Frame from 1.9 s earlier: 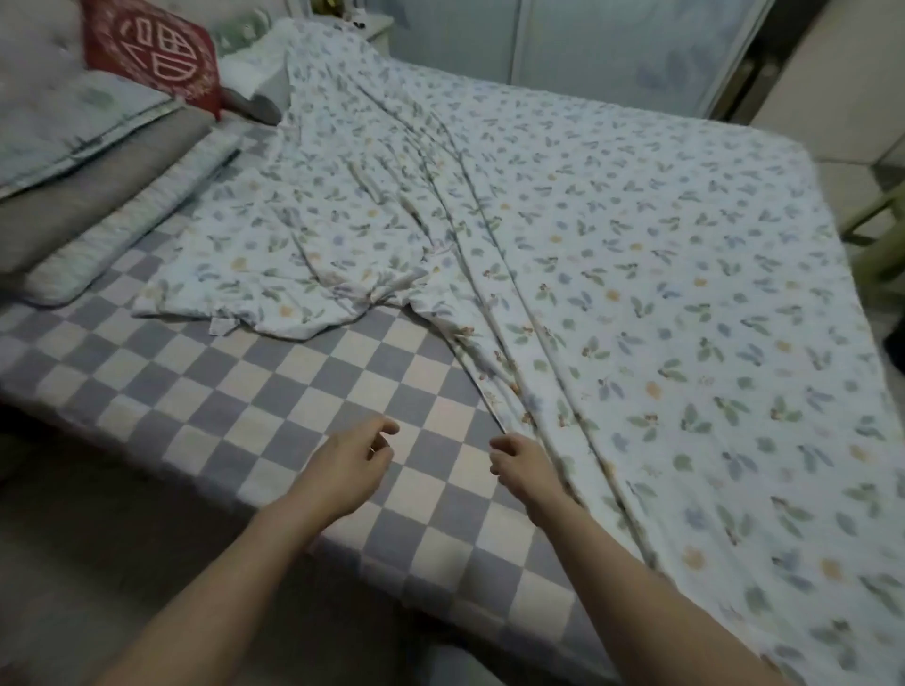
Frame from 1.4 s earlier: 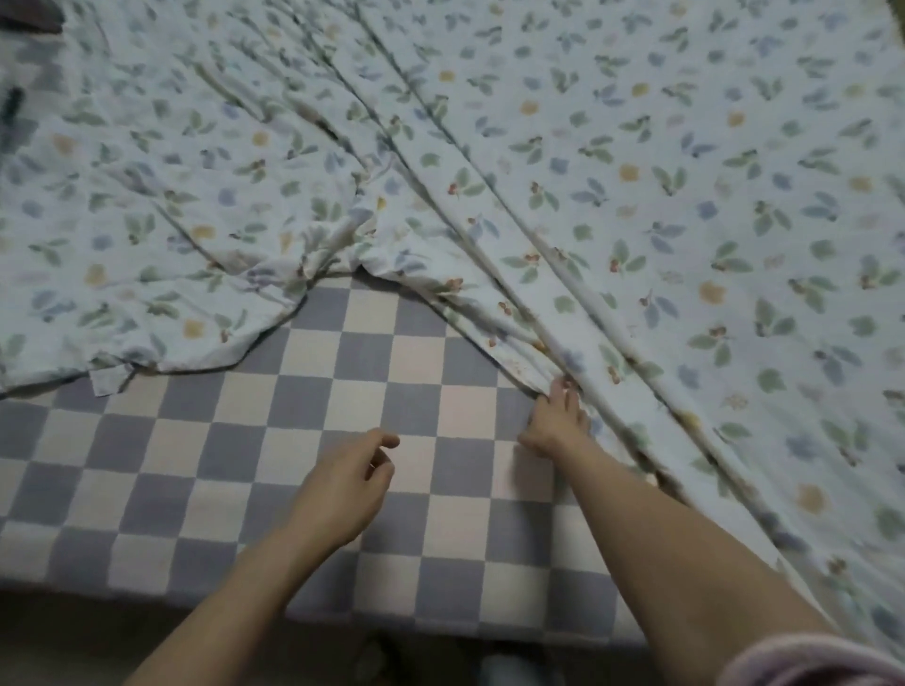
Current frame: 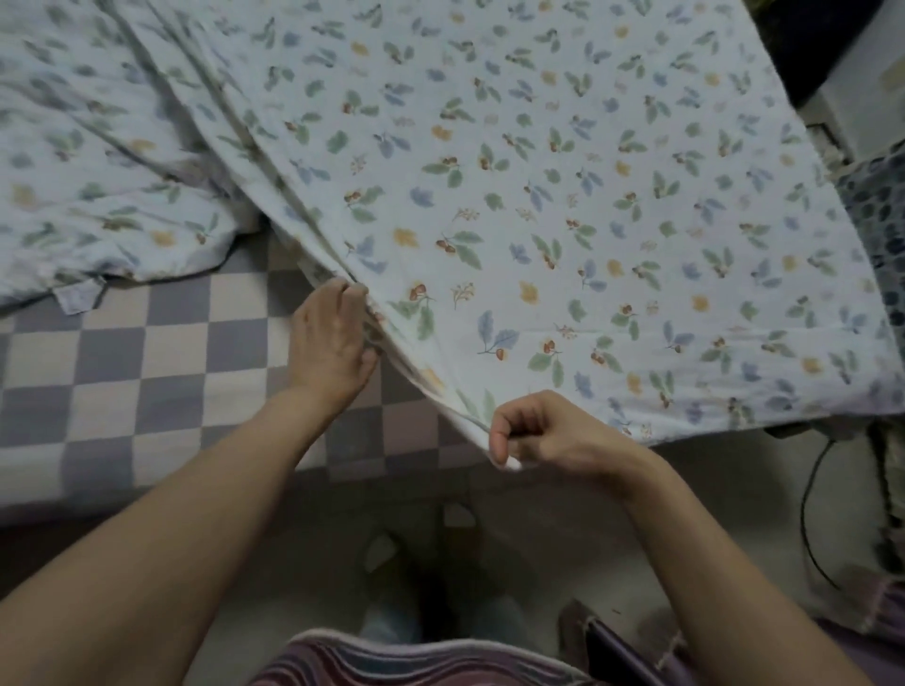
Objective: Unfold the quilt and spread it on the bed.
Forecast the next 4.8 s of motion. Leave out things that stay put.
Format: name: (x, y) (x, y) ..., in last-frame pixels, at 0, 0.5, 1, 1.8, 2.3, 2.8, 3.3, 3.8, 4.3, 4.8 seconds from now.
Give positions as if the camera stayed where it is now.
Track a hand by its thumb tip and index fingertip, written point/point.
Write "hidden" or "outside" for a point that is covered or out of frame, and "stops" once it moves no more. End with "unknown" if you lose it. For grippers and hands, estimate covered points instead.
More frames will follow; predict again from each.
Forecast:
white leaf-print quilt: (495, 184) (486, 189) (420, 208) (392, 248) (449, 232) (610, 261) (610, 257) (395, 122) stops
left hand: (362, 354)/(357, 300) (369, 288)/(385, 281) (202, 465)/(183, 468) (178, 493)/(139, 490) (501, 414)/(506, 407) (635, 437)/(640, 413) (642, 434)/(635, 429) (487, 310)/(491, 310) (79, 330)/(94, 331) outside
right hand: (506, 451)/(494, 462) (527, 450)/(522, 456) (455, 450)/(441, 459) (436, 469)/(419, 465) (607, 462)/(597, 456) (795, 419)/(794, 411) (814, 421)/(802, 408) (654, 330)/(637, 313) (349, 288)/(330, 278) outside

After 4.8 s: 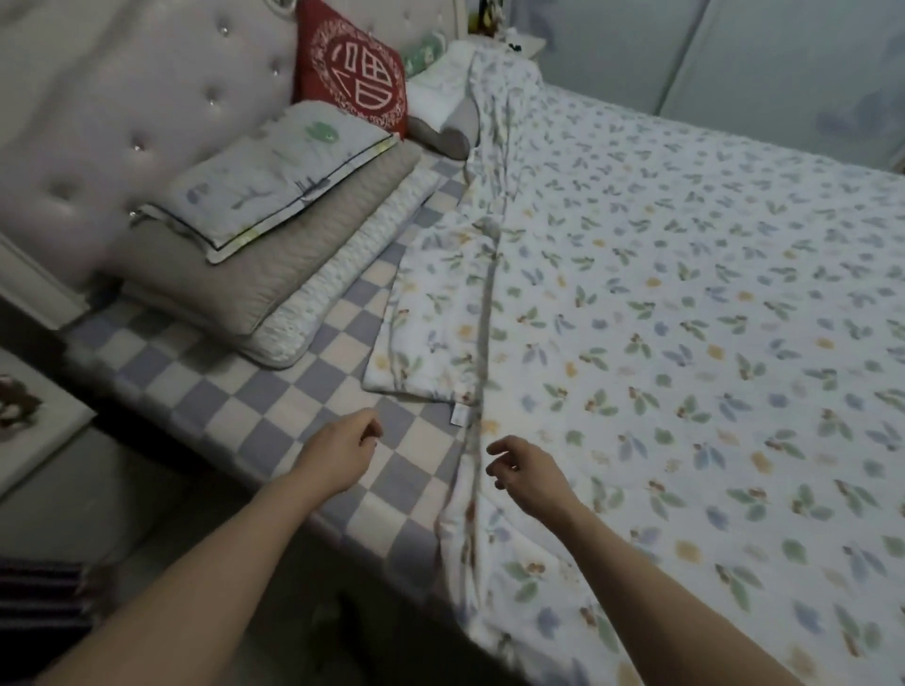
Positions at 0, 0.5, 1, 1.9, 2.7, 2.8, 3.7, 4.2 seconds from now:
white leaf-print quilt: (679, 339) (557, 347) (546, 365) (489, 366) (425, 387) (426, 383) (406, 302) (467, 344)
left hand: (371, 435)/(378, 435) (352, 392)/(362, 391) (338, 306)/(322, 301) (322, 360)/(315, 367) (248, 441)/(254, 428) (261, 440)/(270, 421) (269, 410)/(291, 396) (221, 482)/(239, 451)
right hand: (497, 464)/(486, 455) (432, 455)/(435, 445) (439, 449)/(442, 435) (363, 434)/(385, 410) (324, 512)/(329, 498) (311, 539)/(314, 527) (311, 338)/(314, 340) (433, 551)/(438, 559)

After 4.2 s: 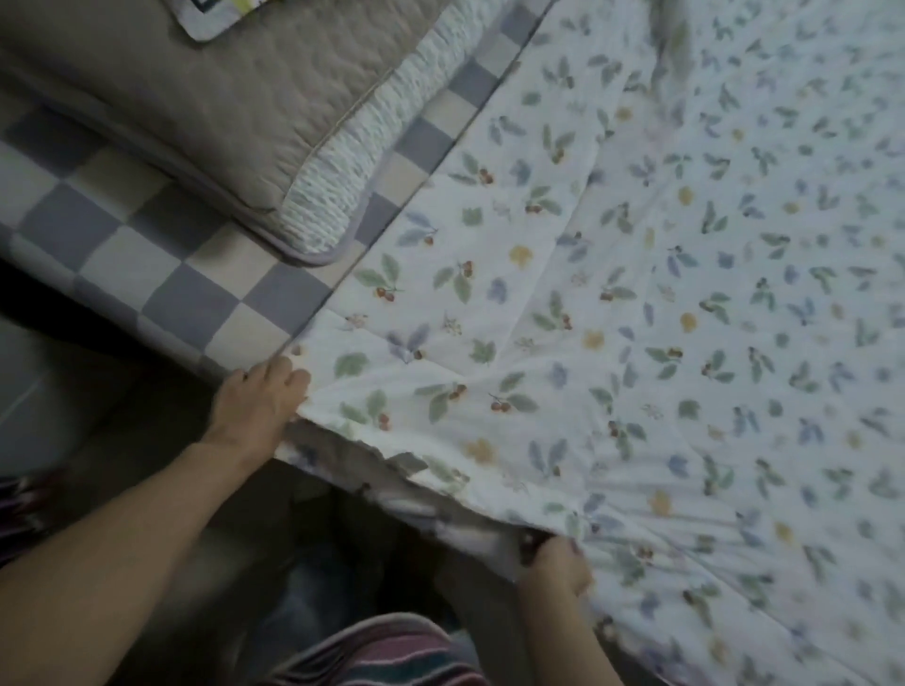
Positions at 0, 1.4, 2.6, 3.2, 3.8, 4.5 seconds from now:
white leaf-print quilt: (665, 297) (452, 260) outside (778, 515) outside outside
left hand: (256, 447)/(280, 405) (201, 346)/(188, 359) (620, 517)/(621, 498) (603, 629)/(604, 617) outside outside
right hand: (551, 544)/(544, 543) (319, 231)/(317, 223) (845, 666)/(840, 628) (650, 678)/(645, 655) outside unknown

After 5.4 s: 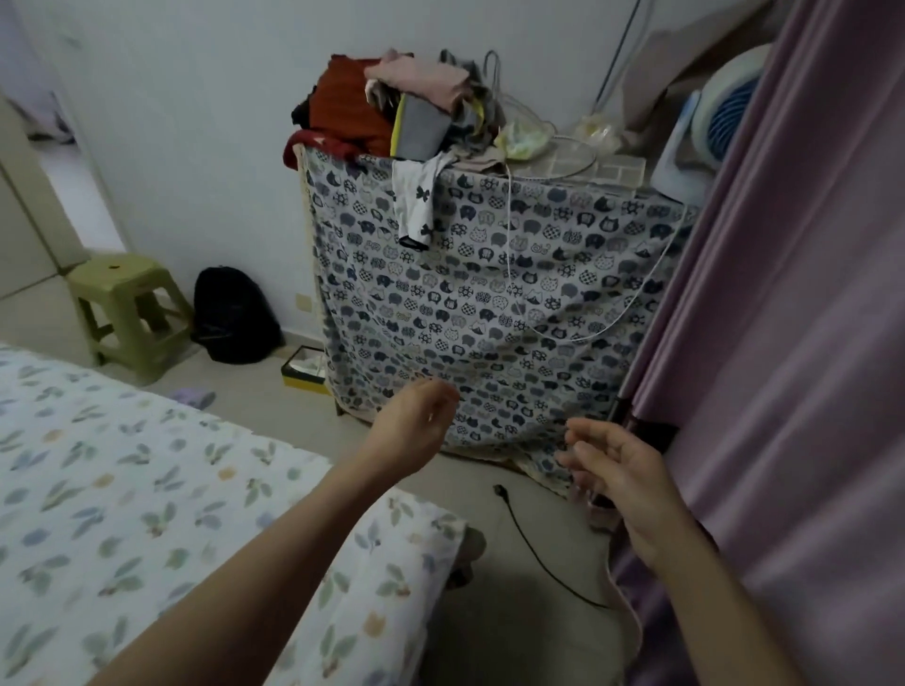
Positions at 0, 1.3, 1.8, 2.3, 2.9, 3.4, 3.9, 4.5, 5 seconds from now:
left hand: (451, 397)/(458, 396) (351, 258)/(349, 259) (258, 244)/(254, 246) (119, 234)/(119, 236) outside outside outside outside outside
right hand: (571, 444)/(563, 420) (394, 249)/(385, 243) (283, 230)/(277, 224) (159, 212)/(151, 206) (36, 196)/(26, 190) outside outside outside outside

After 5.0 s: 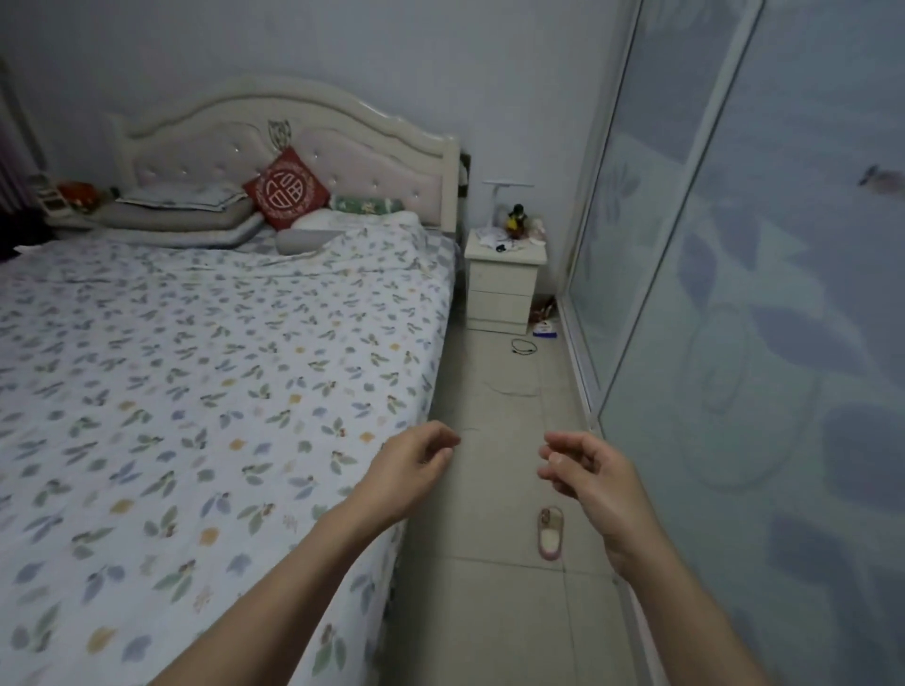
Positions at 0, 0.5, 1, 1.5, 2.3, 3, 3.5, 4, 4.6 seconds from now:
white leaf-print quilt: (198, 396) (198, 396) (198, 396) (198, 396) (339, 216) (316, 216) (313, 257) (347, 302) (363, 305)
left hand: (450, 441)/(459, 432) (490, 306)/(494, 305) (461, 253)/(462, 254) (432, 197)/(433, 199) (388, 205)/(387, 208) (385, 210)/(366, 215) (402, 275)/(391, 276) (420, 310)/(404, 315) (438, 323)/(437, 326)
right hand: (546, 455)/(542, 437) (543, 309)/(541, 297) (501, 247)/(498, 240) (467, 196)/(464, 192) (409, 216)/(406, 217) (408, 215)/(395, 212) (434, 262)/(425, 268) (442, 289)/(443, 292) (456, 287)/(454, 289)

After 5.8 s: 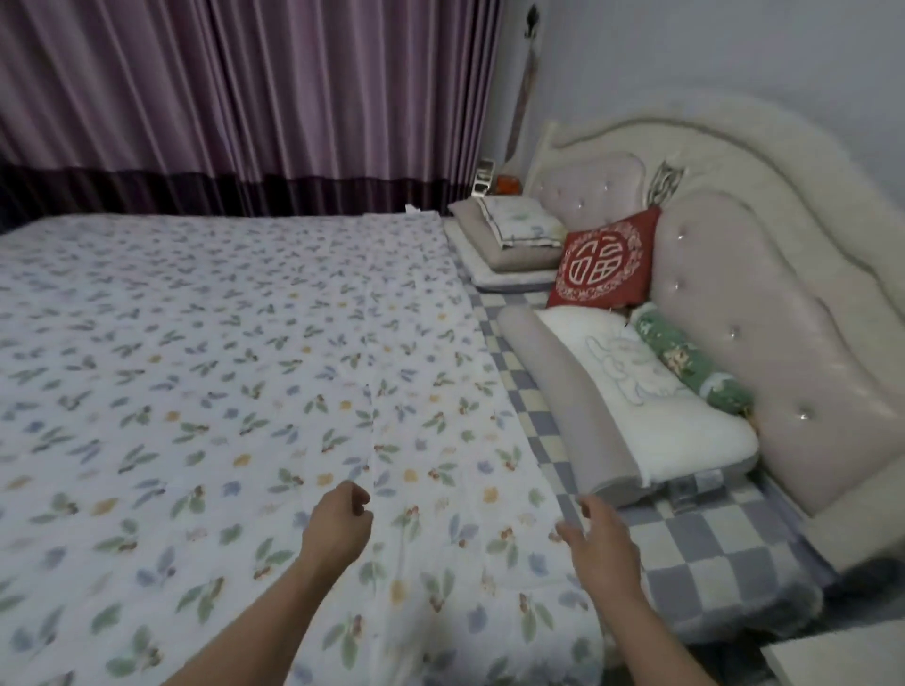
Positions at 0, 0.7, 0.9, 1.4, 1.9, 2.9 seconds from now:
white leaf-print quilt: (240, 396) (240, 396) (240, 396) (362, 398) (398, 410) (324, 423)
left hand: (362, 509)/(366, 497) (329, 480)/(331, 474) (387, 490)/(389, 485) (550, 501)/(552, 497) (591, 533)/(583, 523) (444, 602)/(439, 572)
right hand: (557, 518)/(573, 499) (581, 511)/(596, 498) (599, 548)/(611, 536) (600, 597)/(608, 599) (632, 627)/(623, 638) (623, 642)/(623, 648)

